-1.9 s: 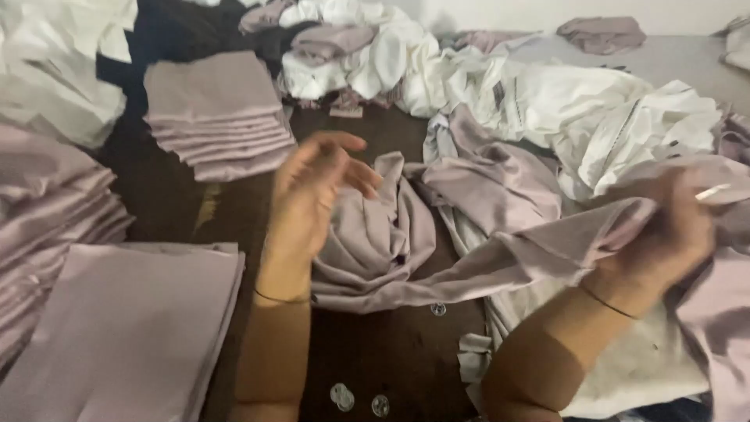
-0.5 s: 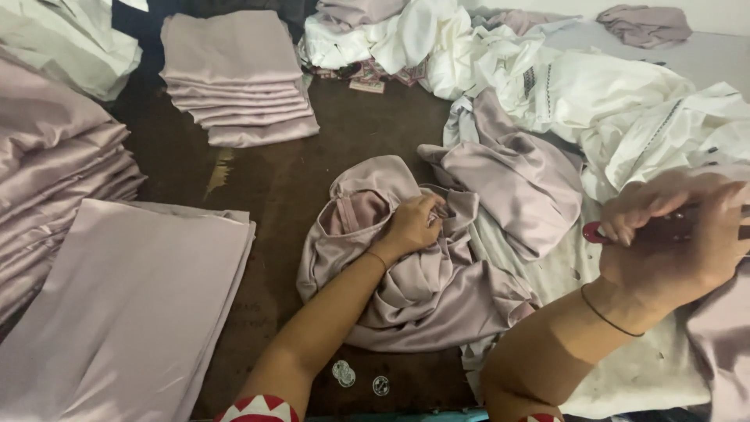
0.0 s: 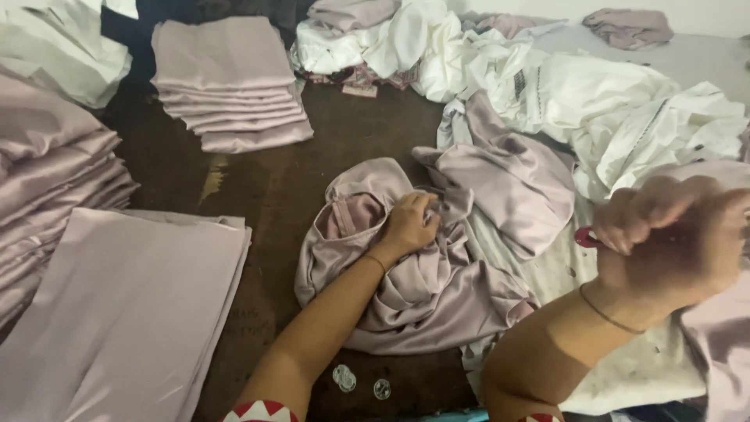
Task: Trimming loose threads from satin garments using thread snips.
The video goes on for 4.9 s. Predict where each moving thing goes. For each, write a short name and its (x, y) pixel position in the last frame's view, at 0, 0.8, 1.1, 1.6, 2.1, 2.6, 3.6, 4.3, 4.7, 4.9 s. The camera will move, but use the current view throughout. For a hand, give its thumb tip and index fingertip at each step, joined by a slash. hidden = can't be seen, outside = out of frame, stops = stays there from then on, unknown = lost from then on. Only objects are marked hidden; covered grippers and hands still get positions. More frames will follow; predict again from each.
mauve satin garment: (404, 270) (405, 259) (400, 272) (410, 248) (407, 261) (411, 274) (411, 279) (420, 284) (423, 296) (422, 297)
red-handled thread snips: (656, 237) (485, 167) (487, 170) (490, 176) (521, 194) (525, 189) (504, 190) (536, 205) (545, 239) (542, 242)
left hand: (437, 217)/(437, 198) (415, 165)/(414, 152) (479, 229)/(495, 209) (497, 283)/(538, 280) (385, 165)/(408, 133) (447, 175)/(447, 141) (465, 183)/(459, 185) (452, 201)/(452, 195) (453, 224)/(461, 210) (455, 235)/(465, 217)
right hand: (741, 198)/(661, 227) (477, 170)/(481, 171) (471, 176)/(475, 171) (472, 178)/(469, 174) (474, 211)/(473, 205) (494, 181)/(487, 181) (457, 198)/(460, 177) (559, 194)/(504, 152) (493, 238)/(484, 213) (489, 240)/(481, 212)

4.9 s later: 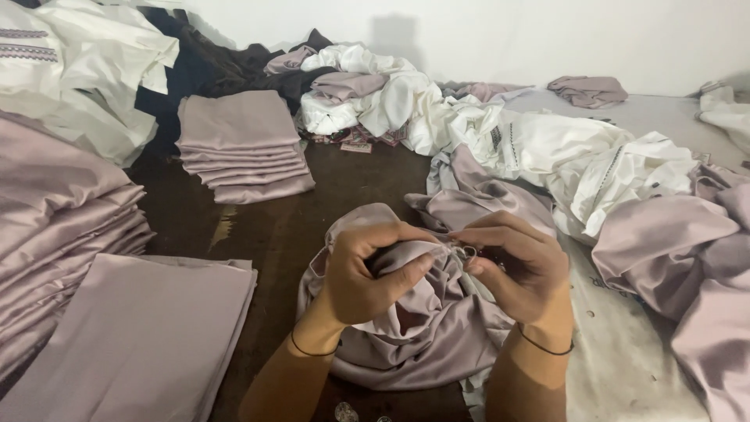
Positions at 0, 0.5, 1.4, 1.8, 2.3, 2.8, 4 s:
mauve satin garment: (408, 314) (409, 321) stops
red-handled thread snips: (504, 261) (504, 267) (505, 273) (498, 274) (498, 276) (504, 278) (501, 245)
left hand: (432, 258)/(440, 244) (436, 268)/(447, 255) (443, 279)/(451, 269) (440, 273)/(448, 262) (448, 277)/(459, 270) (447, 276)/(458, 272) (448, 272)/(452, 260)
right hand: (460, 262)/(454, 240) (462, 264)/(458, 259) (462, 272)/(462, 262) (472, 295)/(472, 265) (467, 296)/(465, 266) (466, 282)/(469, 275) (510, 253)/(486, 199)

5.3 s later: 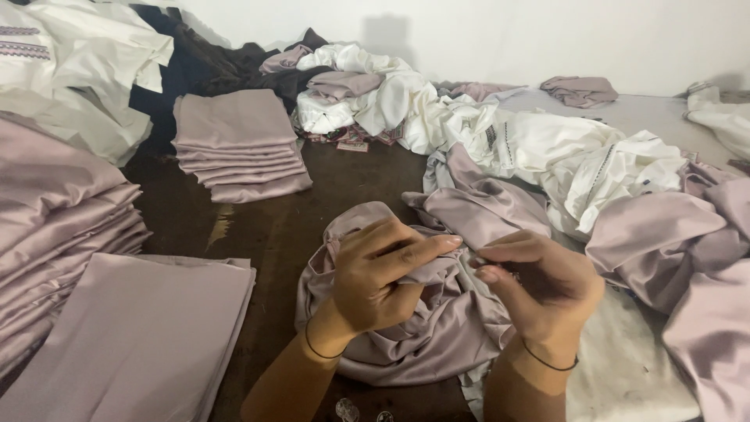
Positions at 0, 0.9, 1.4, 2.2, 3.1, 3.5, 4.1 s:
red-handled thread snips: (516, 274) (512, 279) (514, 276) (512, 268) (499, 261) (502, 256) (522, 250)
left hand: (411, 263)/(452, 240) (422, 263)/(461, 253) (420, 268)/(461, 256) (435, 275)/(465, 277) (454, 287)/(464, 250) (464, 287)/(471, 244) (480, 269)/(489, 234)
right hand: (479, 270)/(486, 253) (475, 276)/(484, 257) (482, 272)/(490, 263) (486, 270)/(513, 256) (491, 270)/(508, 251) (490, 245)/(500, 254) (479, 217)/(487, 230)

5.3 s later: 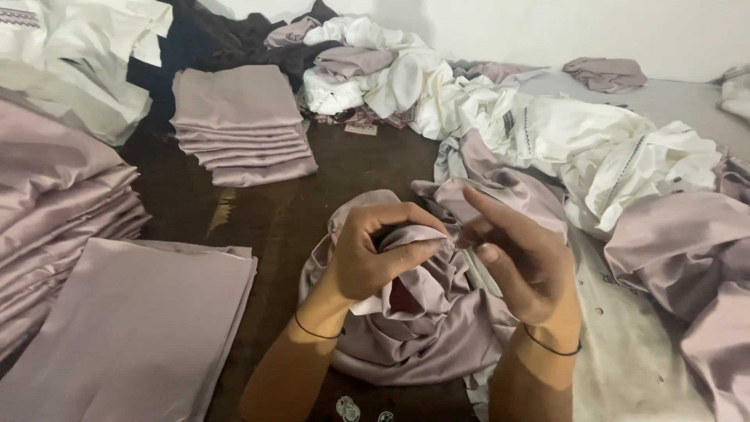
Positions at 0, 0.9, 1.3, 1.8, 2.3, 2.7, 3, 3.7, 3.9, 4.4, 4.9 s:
mauve satin garment: (408, 307) (412, 307) (409, 295) (372, 270) (374, 265) (370, 267) (359, 273) (397, 265) (385, 271) (350, 269) (336, 274)
red-handled thread snips: (498, 244) (521, 253) (636, 239) (607, 255) (594, 246) (474, 216) (450, 229) (511, 210) (509, 222) (445, 220) (448, 221)
left hand: (440, 242)/(448, 239) (443, 246)/(453, 233) (411, 345)/(392, 313) (364, 199)/(363, 159) (300, 241)/(288, 245) (315, 201)/(297, 202) (299, 267)/(291, 261) (446, 236)/(446, 207) (408, 238)/(415, 226) (338, 344)/(323, 330) (318, 330)/(318, 326)
right hand: (482, 248)/(475, 193) (471, 244)/(481, 227) (683, 230)/(664, 194) (652, 220)/(638, 242) (655, 189)/(590, 177) (462, 218)/(466, 221) (438, 236)/(446, 228) (487, 195)/(484, 203) (484, 213)/(468, 219) (422, 231)/(415, 224) (355, 315)/(359, 280)

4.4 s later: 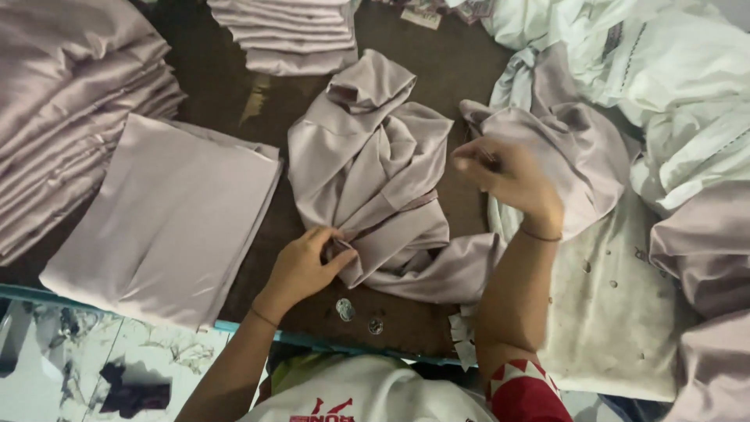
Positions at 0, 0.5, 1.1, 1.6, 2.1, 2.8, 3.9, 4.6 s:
mauve satin garment: (377, 188) (363, 188) (335, 207) (308, 221) (361, 214) (385, 208) (375, 250) (390, 241)
red-handled thread snips: (489, 161) (493, 158) (496, 155) (545, 213) (506, 187) (538, 176) (481, 221) (518, 207)
left hand: (352, 255)/(342, 238) (338, 236)/(338, 231) (194, 202)/(215, 206) (218, 134)/(220, 143) (341, 25)/(274, 88) (404, 157)/(413, 149) (427, 187)/(440, 190) (434, 181)/(454, 186)
right hand: (459, 168)/(455, 157) (373, 231)/(385, 198) (487, 162)/(491, 153) (518, 191)/(523, 188) (459, 175)/(463, 182) (494, 163)/(493, 163) (431, 228)/(446, 188) (496, 209)/(516, 154)

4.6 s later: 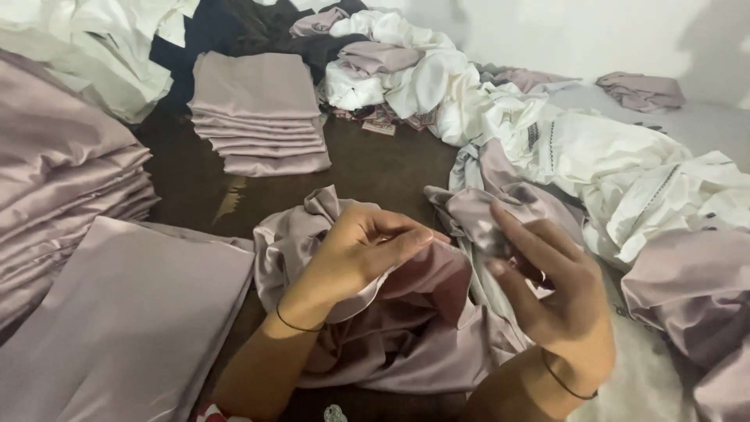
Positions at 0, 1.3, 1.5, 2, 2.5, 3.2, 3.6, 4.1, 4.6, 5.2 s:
mauve satin garment: (393, 307) (392, 313) (390, 314) (389, 315) (389, 317) (393, 316) (406, 318) (401, 314) (396, 308) (396, 301)
red-handled thread snips: (513, 256) (476, 256) (479, 257) (476, 258) (474, 258) (521, 271) (536, 270) (528, 249) (512, 239) (511, 218)
left hand: (431, 236)/(448, 243) (430, 236)/(457, 237) (429, 233)/(454, 235) (433, 238)/(459, 239) (428, 242)/(457, 241) (427, 236)/(453, 237) (432, 252)/(436, 235) (440, 238)/(445, 234) (428, 211)/(454, 224) (421, 203)/(420, 175)
right hand: (492, 261)/(499, 206) (472, 266)/(478, 244) (473, 265)/(482, 244) (474, 264)/(483, 246) (476, 265)/(482, 251) (454, 270)/(484, 228) (492, 249)/(494, 264) (489, 233)/(484, 238) (491, 252)/(492, 242) (477, 216)/(485, 205)

